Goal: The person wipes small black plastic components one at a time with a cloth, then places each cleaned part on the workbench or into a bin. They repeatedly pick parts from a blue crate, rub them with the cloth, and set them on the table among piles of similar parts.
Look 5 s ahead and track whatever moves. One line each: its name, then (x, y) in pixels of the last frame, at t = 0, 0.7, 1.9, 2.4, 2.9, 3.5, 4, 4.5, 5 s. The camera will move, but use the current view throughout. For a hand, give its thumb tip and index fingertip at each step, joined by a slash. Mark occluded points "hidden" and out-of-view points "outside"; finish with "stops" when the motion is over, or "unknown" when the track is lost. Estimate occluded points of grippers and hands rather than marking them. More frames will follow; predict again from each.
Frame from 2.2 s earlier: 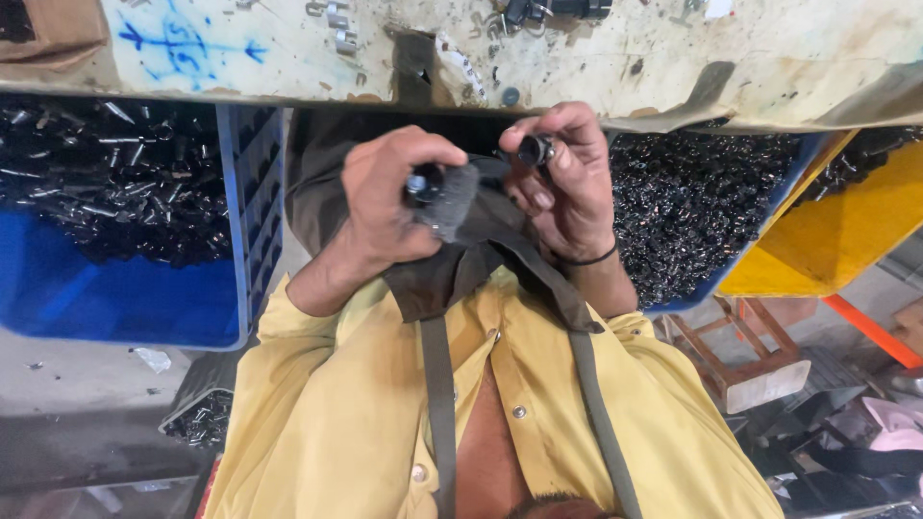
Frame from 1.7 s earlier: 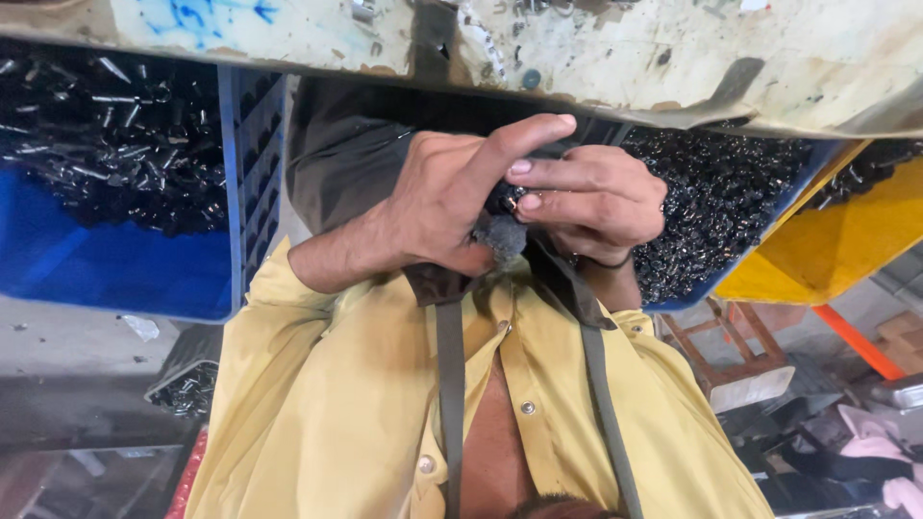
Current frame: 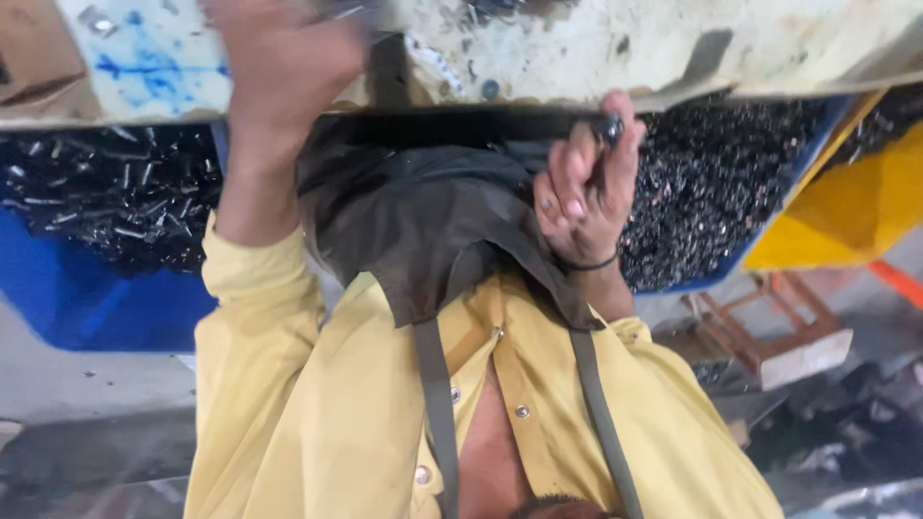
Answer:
black lock body with grey wrap: (339, 12) (488, 247) hidden hidden hidden hidden hidden hidden hidden
black lock body with grey wrap: hidden hidden hidden hidden outside outside outside outside (490, 194)
small round black plastic part: (607, 130) (498, 208) hidden hidden hidden hidden hidden hidden hidden
small round black plastic part: hidden hidden hidden hidden hidden (740, 196) (680, 142) (584, 144) (557, 190)
left hand: (354, 32)/(329, 30) (491, 261)/(532, 130) unknown
right hand: (643, 129)/(605, 82) (507, 224)/(514, 209) unknown

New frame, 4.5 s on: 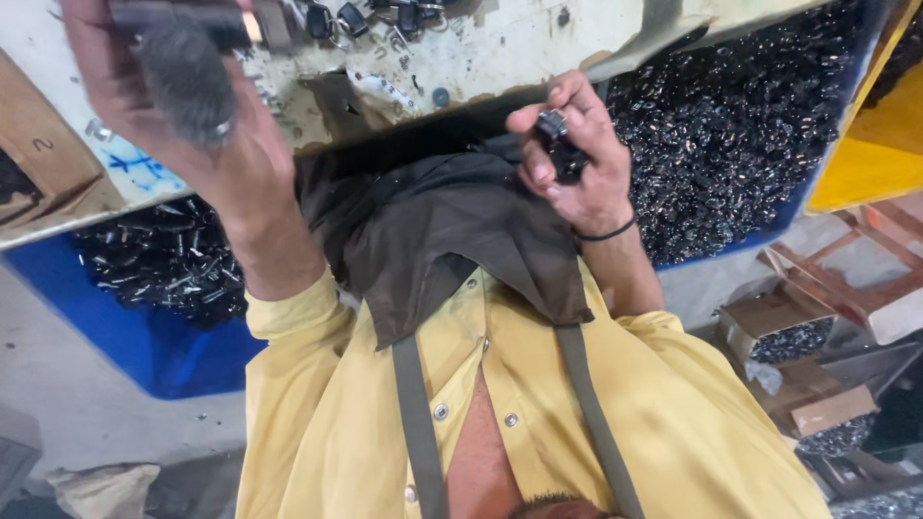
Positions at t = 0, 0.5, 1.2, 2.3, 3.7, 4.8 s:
black lock body with grey wrap: (187, 69) (442, 201) (441, 206) (471, 253) hidden hidden
black lock body with grey wrap: hidden hidden hidden hidden (313, 59) (454, 243)
small round black plastic part: (552, 127) (514, 181) (465, 175) hidden hidden hidden
left hand: (233, 46)/outside (418, 225)/(465, 129) (460, 204)/(424, 119) (482, 273)/(465, 135) (273, 96)/(270, 84) (462, 257)/(458, 120)
right hand: (580, 112)/(567, 103) (546, 183)/(561, 150) (481, 185)/(491, 162) (463, 215)/(468, 205) (586, 106)/(532, 97) (458, 224)/(452, 204)

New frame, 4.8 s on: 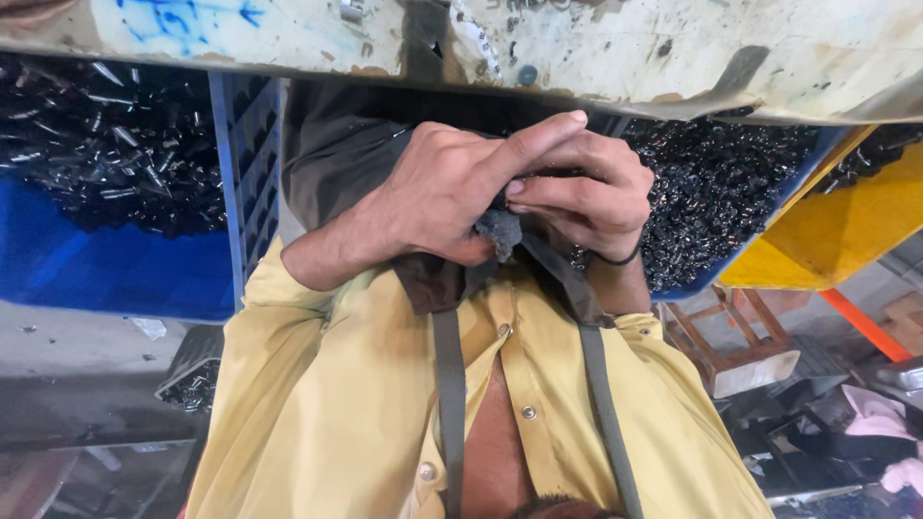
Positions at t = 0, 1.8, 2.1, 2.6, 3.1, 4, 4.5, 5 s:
black lock body with grey wrap: hidden (228, 22) (204, 191) (267, 100) hidden hidden hidden hidden
black lock body with grey wrap: hidden hidden hidden hidden (311, 23) (354, 194) hidden hidden
small round black plastic part: hidden (593, 119) (575, 119) (556, 115) (546, 151) (560, 121) (568, 105) (578, 112)
left hand: (487, 242)/(568, 108) outside (164, 200)/(239, 165) (273, 73)/(204, 35) (387, 26)/outside (353, 198)/(356, 109) unknown
right hand: (510, 211)/(518, 189) (620, 121)/(596, 79) (607, 122)/(578, 104) (592, 113)/(574, 107) (565, 165)/(595, 139) (556, 166)/(532, 147) (592, 118)/(570, 59) (609, 115)/(584, 87)

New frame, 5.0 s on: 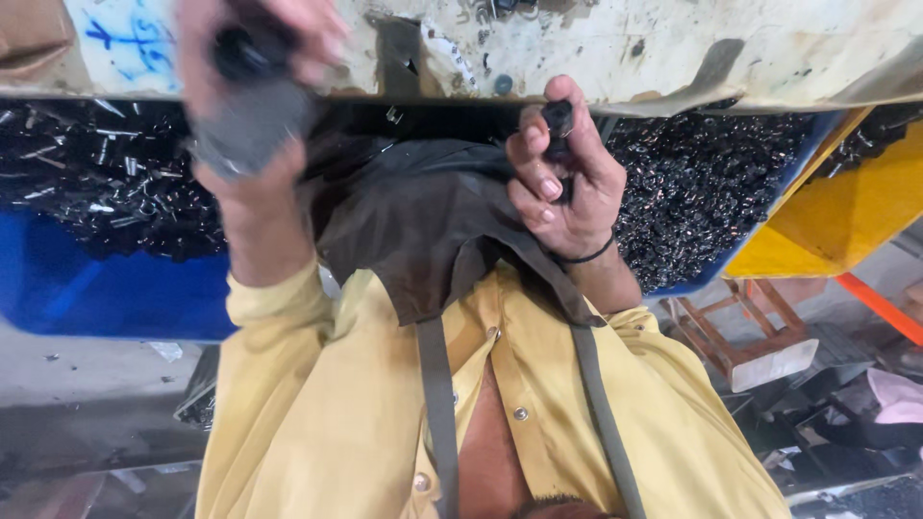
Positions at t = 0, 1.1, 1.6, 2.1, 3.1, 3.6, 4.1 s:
black lock body with grey wrap: (252, 98) (403, 217) hidden hidden hidden hidden hidden
black lock body with grey wrap: hidden hidden hidden (251, 52) (448, 225) (469, 204) hidden
small round black plastic part: (557, 117) hidden (551, 130) (550, 151) (514, 162) (495, 167) (603, 97)
left hand: (260, 65)/(274, 19) (386, 217)/(404, 111) unknown
right hand: (587, 118)/(560, 92) (478, 187)/(467, 173) (574, 150)/(539, 107) (593, 142)/(564, 125) (465, 204)/(464, 177) (514, 173)/(516, 152) (638, 67)/(600, 99)

